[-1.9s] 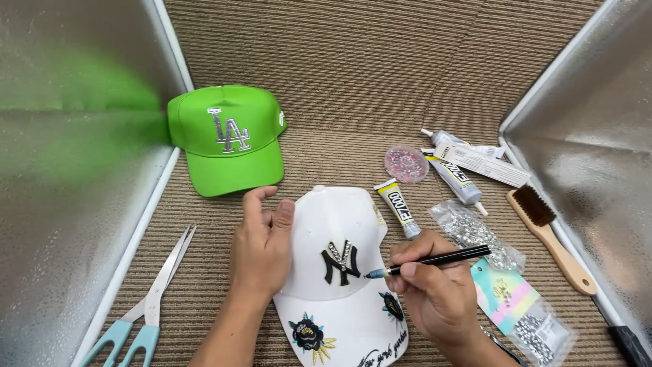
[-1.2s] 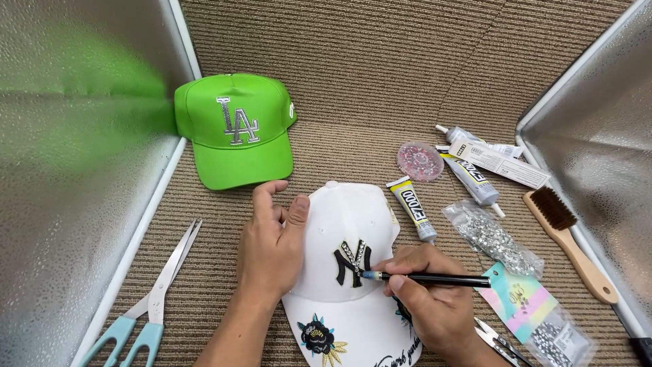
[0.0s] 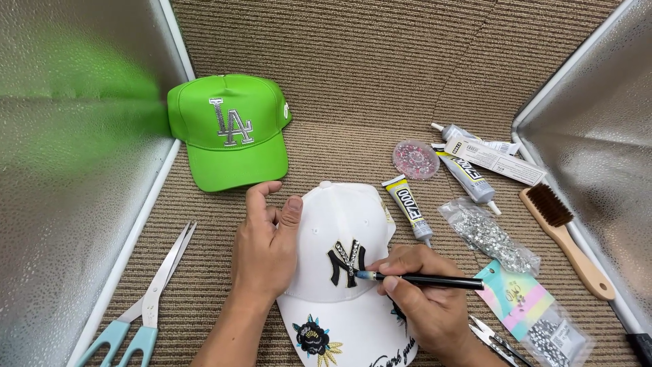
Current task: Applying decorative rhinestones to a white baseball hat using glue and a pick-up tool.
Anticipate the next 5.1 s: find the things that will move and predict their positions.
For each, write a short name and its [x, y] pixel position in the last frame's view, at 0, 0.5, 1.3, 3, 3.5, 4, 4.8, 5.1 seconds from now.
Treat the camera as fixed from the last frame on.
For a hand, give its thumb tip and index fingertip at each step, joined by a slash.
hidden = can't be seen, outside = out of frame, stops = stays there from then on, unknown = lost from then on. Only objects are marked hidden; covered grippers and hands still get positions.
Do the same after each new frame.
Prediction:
black pick-up pen with blue tip: [421, 279] [417, 281] [418, 282] [594, 293] [592, 287] [601, 284] [606, 284] [596, 292]
white NY baseball cap: [341, 269] [342, 270] [343, 270] hidden [376, 275] stops
right hand: [388, 285]/[385, 277] [383, 287]/[381, 280] [385, 288]/[381, 280] [564, 299]/[557, 290] [564, 293]/[562, 290] [577, 289]/[576, 287] [579, 290]/[580, 289] [573, 302]/[573, 299]

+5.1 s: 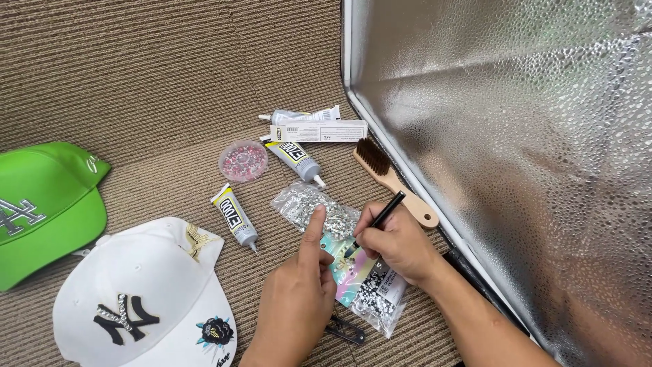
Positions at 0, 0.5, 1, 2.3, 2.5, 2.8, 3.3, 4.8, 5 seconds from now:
black pick-up pen with blue tip: [375, 224] [376, 220] [371, 227] [364, 238] [363, 239] [365, 239] [366, 241] [188, 283] [176, 288]
white NY baseball cap: [144, 303] [144, 303] [144, 303] [144, 303] [144, 303] [144, 303] [144, 303] [165, 304] [169, 301]
left hand: [324, 278]/[314, 208] [335, 269]/[341, 209] [329, 262]/[305, 195] [326, 285]/[302, 197] [325, 285]/[303, 197] [326, 284]/[304, 197] [326, 284]/[305, 197] [10, 275]/[17, 255] [15, 271]/[16, 253]
right hand: [362, 240]/[360, 238] [364, 236]/[359, 234] [358, 244]/[354, 244] [351, 256]/[349, 257] [350, 257]/[349, 257] [351, 258]/[350, 257] [351, 259]/[351, 259] [182, 291]/[169, 291] [167, 302]/[156, 295]

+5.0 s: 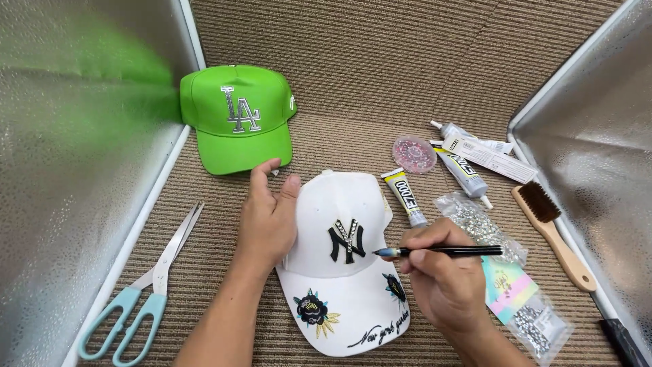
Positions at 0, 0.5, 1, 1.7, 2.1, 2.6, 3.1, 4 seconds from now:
black pick-up pen with blue tip: [438, 252] [415, 260] [411, 264] stops
right hand: [416, 260]/[419, 250] [385, 267]/[389, 259] [380, 271]/[383, 263] stops

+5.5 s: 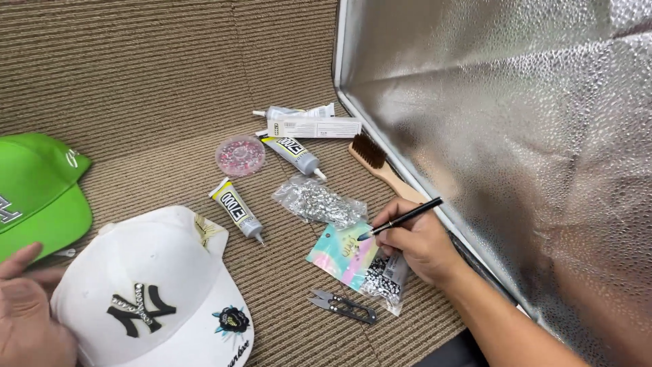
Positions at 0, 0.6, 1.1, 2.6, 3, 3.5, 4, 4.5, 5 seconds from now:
black pick-up pen with blue tip: [400, 219] [402, 221] [408, 217] [405, 220] [406, 221] [406, 221] [405, 223] [404, 230] [387, 240]
white NY baseball cap: [151, 296] [174, 299] stops
left hand: [13, 279]/[33, 254] [352, 280]/[354, 232] [363, 265]/[375, 212] [353, 263]/[361, 205] [350, 262]/[341, 195] [359, 263]/[370, 204] [357, 256]/[353, 194] [355, 260]/[358, 199] [345, 273]/[336, 196]
right hand: [382, 236]/[376, 227] [386, 236]/[381, 230] [388, 233]/[386, 228] [389, 238]/[385, 229] [390, 238]/[385, 230] [389, 237]/[385, 230] [388, 241]/[383, 233] [386, 250]/[381, 243] [373, 260]/[367, 254]

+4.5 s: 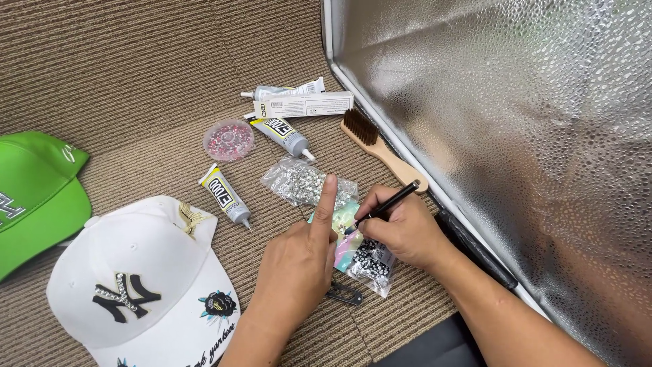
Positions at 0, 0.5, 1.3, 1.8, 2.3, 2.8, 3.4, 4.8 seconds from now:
black pick-up pen with blue tip: [383, 207] [365, 219] [364, 222] [364, 219] [362, 221] [362, 220] [398, 185] [181, 279]
white NY baseball cap: [142, 286] [142, 286] [142, 286] [142, 286] [142, 286] [142, 286] [142, 286] [122, 300]
left hand: [331, 241]/[326, 177] [320, 254]/[304, 175] [322, 254]/[305, 173] [322, 256]/[305, 173] [322, 255]/[306, 173] [320, 256]/[306, 173] outside [36, 244]/[45, 230]
right hand: [364, 229]/[360, 222] [349, 240]/[343, 234] [351, 241]/[343, 236] [350, 239]/[343, 233] [348, 240]/[341, 234] [348, 240]/[341, 234] [383, 197]/[374, 189] [156, 304]/[153, 294]

